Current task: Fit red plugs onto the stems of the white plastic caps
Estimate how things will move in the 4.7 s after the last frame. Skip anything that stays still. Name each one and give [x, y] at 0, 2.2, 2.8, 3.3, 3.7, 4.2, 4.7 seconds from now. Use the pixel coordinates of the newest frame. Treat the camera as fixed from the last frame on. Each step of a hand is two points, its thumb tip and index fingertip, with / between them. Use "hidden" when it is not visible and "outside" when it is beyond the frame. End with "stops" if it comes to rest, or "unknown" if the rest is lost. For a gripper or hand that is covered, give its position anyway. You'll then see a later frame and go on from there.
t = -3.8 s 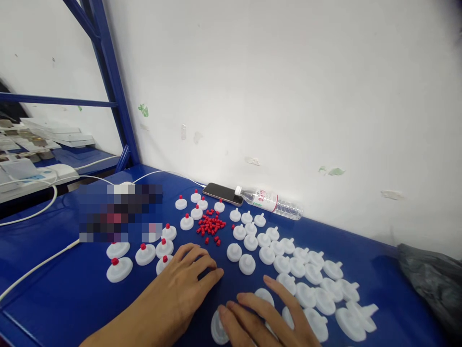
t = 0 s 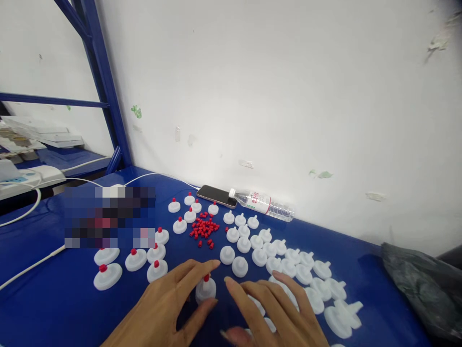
white plastic cap: [206, 290] [171, 257] stops
white plastic cap: [240, 267] [240, 267] [237, 270] [235, 284] [232, 291] [225, 302] [224, 307]
small red plug: [206, 278] [171, 250] stops
left hand: [205, 296]/[218, 267] [203, 292]/[228, 260] [203, 293]/[231, 259] [202, 296]/[234, 264] [191, 265]/[230, 242] [216, 241]/[219, 245] [210, 297]/[225, 310]

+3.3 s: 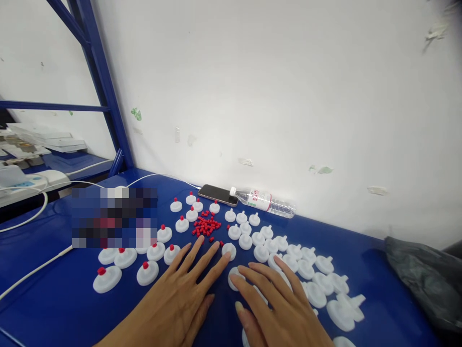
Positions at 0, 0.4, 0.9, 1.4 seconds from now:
white plastic cap: [236, 279] [234, 286] [227, 296] [226, 301]
left hand: [204, 292]/[236, 260] [193, 261]/[231, 238] [218, 238]/[220, 243] [212, 292]/[227, 303]
right hand: [243, 301]/[231, 278] [246, 294]/[231, 285] [229, 318]/[226, 306] [231, 308]/[218, 306]

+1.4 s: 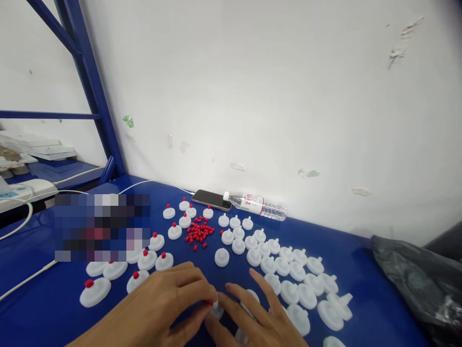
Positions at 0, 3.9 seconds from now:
white plastic cap: [216, 308] [172, 266]
left hand: [203, 300]/[217, 311] [172, 272]/[196, 254]
right hand: [221, 315]/[208, 314] [237, 314]/[232, 320]

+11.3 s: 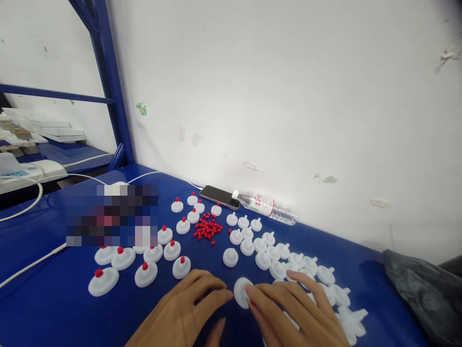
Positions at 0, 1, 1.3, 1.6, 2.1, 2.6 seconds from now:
white plastic cap: [243, 292] [252, 280] stops
left hand: [214, 316]/[239, 299] outside/[241, 282] [231, 346]/[240, 285] [231, 345]/[240, 285] [206, 286]/[230, 251] [210, 247]/[216, 251]
right hand: [265, 294]/[248, 289] [271, 292]/[255, 276] [270, 294]/[254, 282] [270, 294]/[255, 281] [267, 296]/[250, 288] [271, 297]/[254, 288]

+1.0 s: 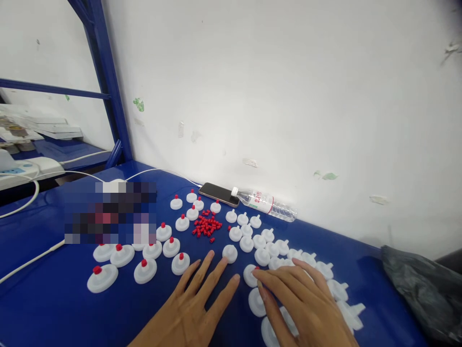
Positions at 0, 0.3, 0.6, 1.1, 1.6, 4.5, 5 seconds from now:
white plastic cap: [230, 254] [230, 254] [230, 254] [230, 254] [230, 254] [254, 312] [289, 222]
left hand: [231, 342]/[240, 278] [230, 340]/[239, 281] [230, 339]/[239, 281] [205, 282]/[229, 248] [209, 244]/[215, 248] [276, 340]/[273, 339] [236, 292]/[244, 304]
right hand: [270, 288]/[254, 272] [269, 290]/[253, 278] [269, 290]/[254, 277] [266, 292]/[249, 284] [270, 292]/[253, 284] unknown

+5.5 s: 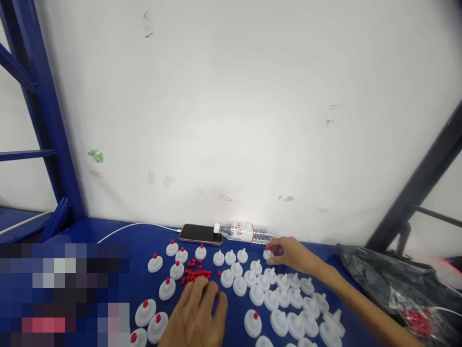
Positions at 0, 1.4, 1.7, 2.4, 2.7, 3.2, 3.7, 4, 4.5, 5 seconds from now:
white plastic cap: [269, 254] [274, 270] stops
white plastic cap: [264, 342] hidden outside [253, 343] [254, 345] outside [246, 341] [247, 343] [234, 319] [234, 320]
small red plug: [267, 248] [276, 262] stops
small red plug: hidden hidden hidden [234, 342] [237, 345] outside outside outside hidden hidden

